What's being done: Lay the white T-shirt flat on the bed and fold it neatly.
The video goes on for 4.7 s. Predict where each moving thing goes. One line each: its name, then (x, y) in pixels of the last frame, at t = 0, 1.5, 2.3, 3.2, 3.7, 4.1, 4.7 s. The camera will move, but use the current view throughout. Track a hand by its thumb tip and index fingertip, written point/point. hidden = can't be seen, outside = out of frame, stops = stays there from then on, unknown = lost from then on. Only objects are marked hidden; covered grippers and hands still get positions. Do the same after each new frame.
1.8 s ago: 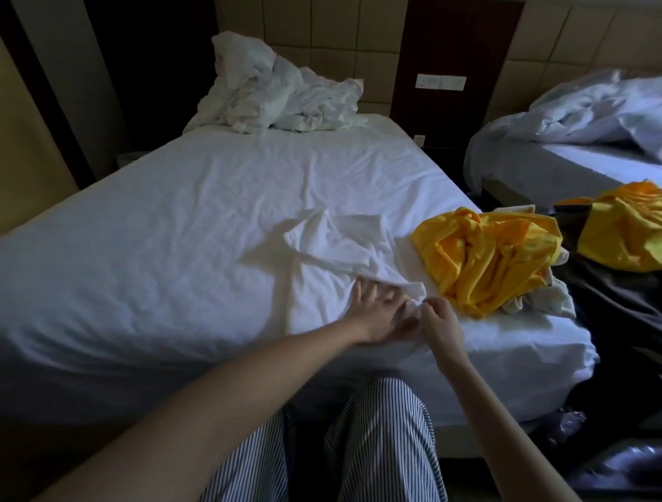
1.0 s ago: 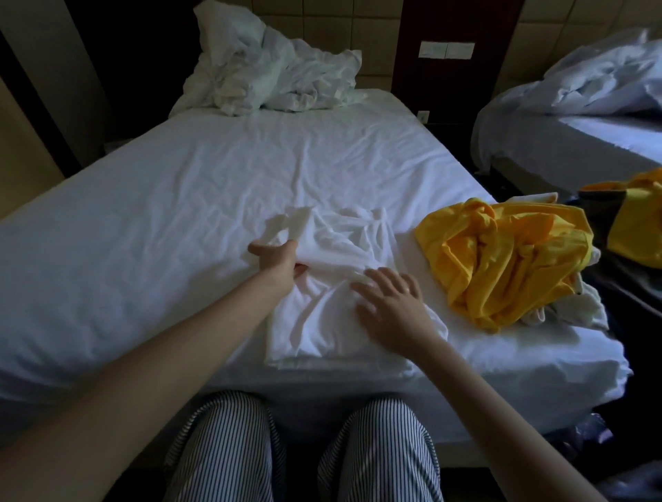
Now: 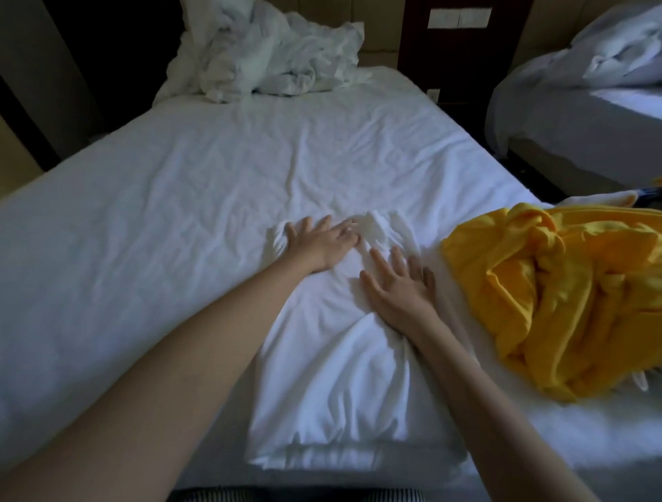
white T-shirt: (341, 342) (342, 354) (340, 428) (338, 353) (72, 391) outside outside
left hand: (354, 236)/(353, 221) (313, 352)/(316, 307) (234, 480)/(247, 473) (305, 308)/(305, 289) (76, 293)/(90, 256) outside outside
right hand: (362, 271)/(370, 245) (410, 310)/(407, 289) (465, 482)/(443, 438) (382, 314)/(389, 296) (185, 305)/(165, 289) outside outside

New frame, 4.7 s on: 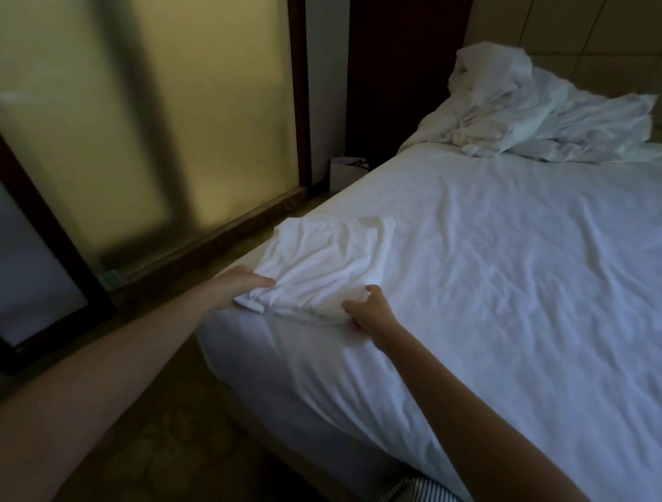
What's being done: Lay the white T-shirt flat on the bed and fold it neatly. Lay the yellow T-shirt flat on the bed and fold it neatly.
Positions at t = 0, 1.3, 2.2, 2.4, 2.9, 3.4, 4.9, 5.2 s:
white T-shirt: (321, 265) (311, 273) (324, 281) (328, 285) (375, 309) stops
left hand: (279, 277)/(261, 279) (288, 219)/(276, 206) (310, 295)/(306, 275) (363, 335)/(348, 308) outside outside outside outside
right hand: (343, 304)/(359, 293) (310, 297)/(315, 288) (344, 332)/(343, 305) (389, 350)/(384, 334) outside outside outside outside

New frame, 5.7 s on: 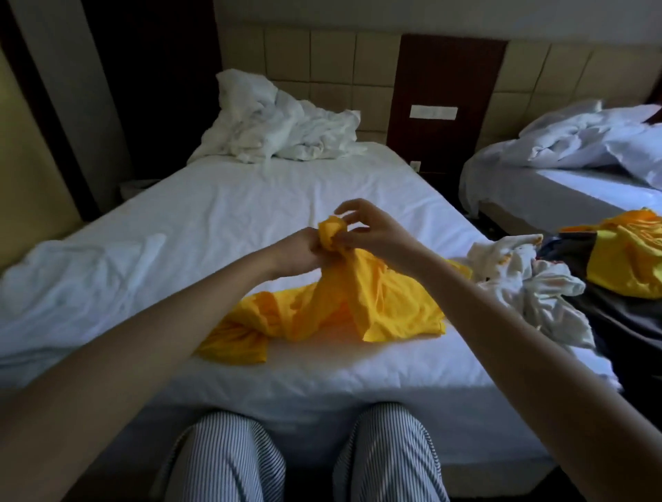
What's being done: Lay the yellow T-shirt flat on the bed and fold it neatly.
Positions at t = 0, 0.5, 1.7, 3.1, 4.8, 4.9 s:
yellow printed T-shirt: (339, 300) (338, 311) (329, 266) (338, 208) (327, 244) (323, 254)
left hand: (338, 258)/(347, 245) (292, 306)/(298, 268) (297, 226)/(295, 221) (239, 125)/(256, 120) unknown
right hand: (335, 238)/(336, 216) (403, 327)/(400, 297) (448, 205)/(440, 209) (411, 169)/(404, 151) (409, 195)/(401, 193) (404, 209)/(400, 208)

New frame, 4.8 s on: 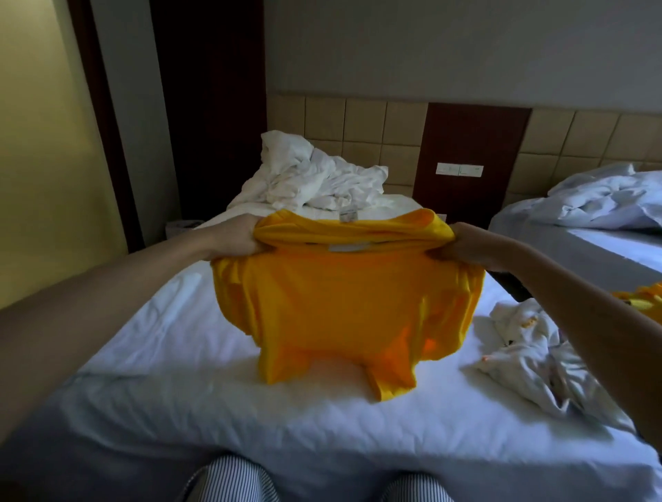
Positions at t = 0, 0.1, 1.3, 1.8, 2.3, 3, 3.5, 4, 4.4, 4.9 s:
yellow printed T-shirt: (346, 298) (342, 308) (341, 260) (332, 269) (332, 277) (329, 308) (326, 345) (326, 340) (329, 340) (324, 343)
right hand: (426, 256)/(418, 253) (421, 268)/(418, 267) (405, 217)/(402, 217) (384, 310)/(383, 288) (389, 318)/(389, 318) (411, 364)/(412, 361) (411, 443)/(410, 421) (263, 429)/(269, 375) (217, 415)/(222, 380) (225, 454)/(219, 413)

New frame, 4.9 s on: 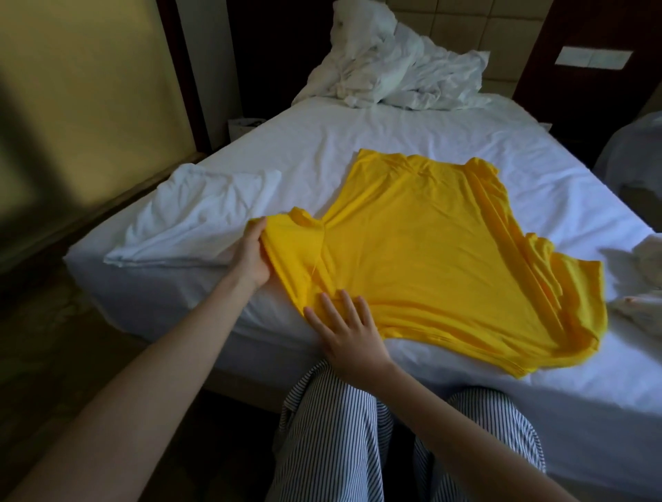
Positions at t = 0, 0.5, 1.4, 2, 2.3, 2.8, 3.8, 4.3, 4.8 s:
yellow printed T-shirt: (429, 259) (444, 260) (446, 247) (447, 251) (437, 249) (430, 247) (431, 258) (446, 290) (469, 394)
left hand: (271, 219)/(286, 218) (382, 261)/(382, 241) (539, 273)/(525, 279) (589, 249)/(580, 254) (437, 279)/(430, 262) (470, 267)/(466, 239) (338, 316)/(352, 305) (329, 293)/(333, 288) (370, 365)/(345, 343)
right hand: (324, 349)/(315, 311) (317, 370)/(320, 327) (572, 319)/(607, 313) (569, 334)/(615, 309) (540, 347)/(527, 320) (546, 356)/(531, 328) (525, 359)/(511, 332) (583, 366)/(590, 399) outside/(632, 385)

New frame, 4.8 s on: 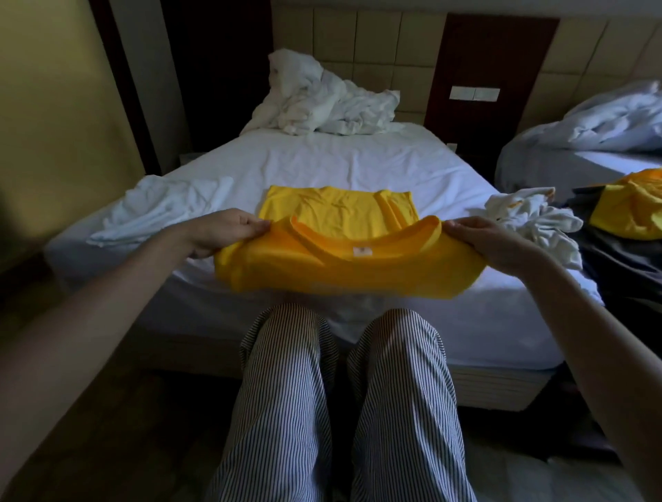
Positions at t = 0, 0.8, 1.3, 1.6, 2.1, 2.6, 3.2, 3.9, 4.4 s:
yellow printed T-shirt: (346, 246) (342, 240) (342, 256) (343, 252) (339, 223) (338, 217) (338, 218) (361, 220) (386, 220)
left hand: (284, 220)/(279, 240) (298, 175)/(292, 184) (282, 192)/(274, 195) (274, 186)/(270, 186) (261, 219)/(253, 220) (253, 225)/(251, 238) (252, 232)/(248, 235) (309, 187)/(309, 185) (443, 252)/(432, 249)
right hand: (434, 214)/(429, 233) (388, 178)/(392, 186) (402, 191)/(406, 196) (409, 188)/(412, 188) (420, 232)/(427, 234) (424, 232)/(428, 239) (427, 245)/(432, 262) (431, 251)/(433, 244) (451, 254)/(453, 248)

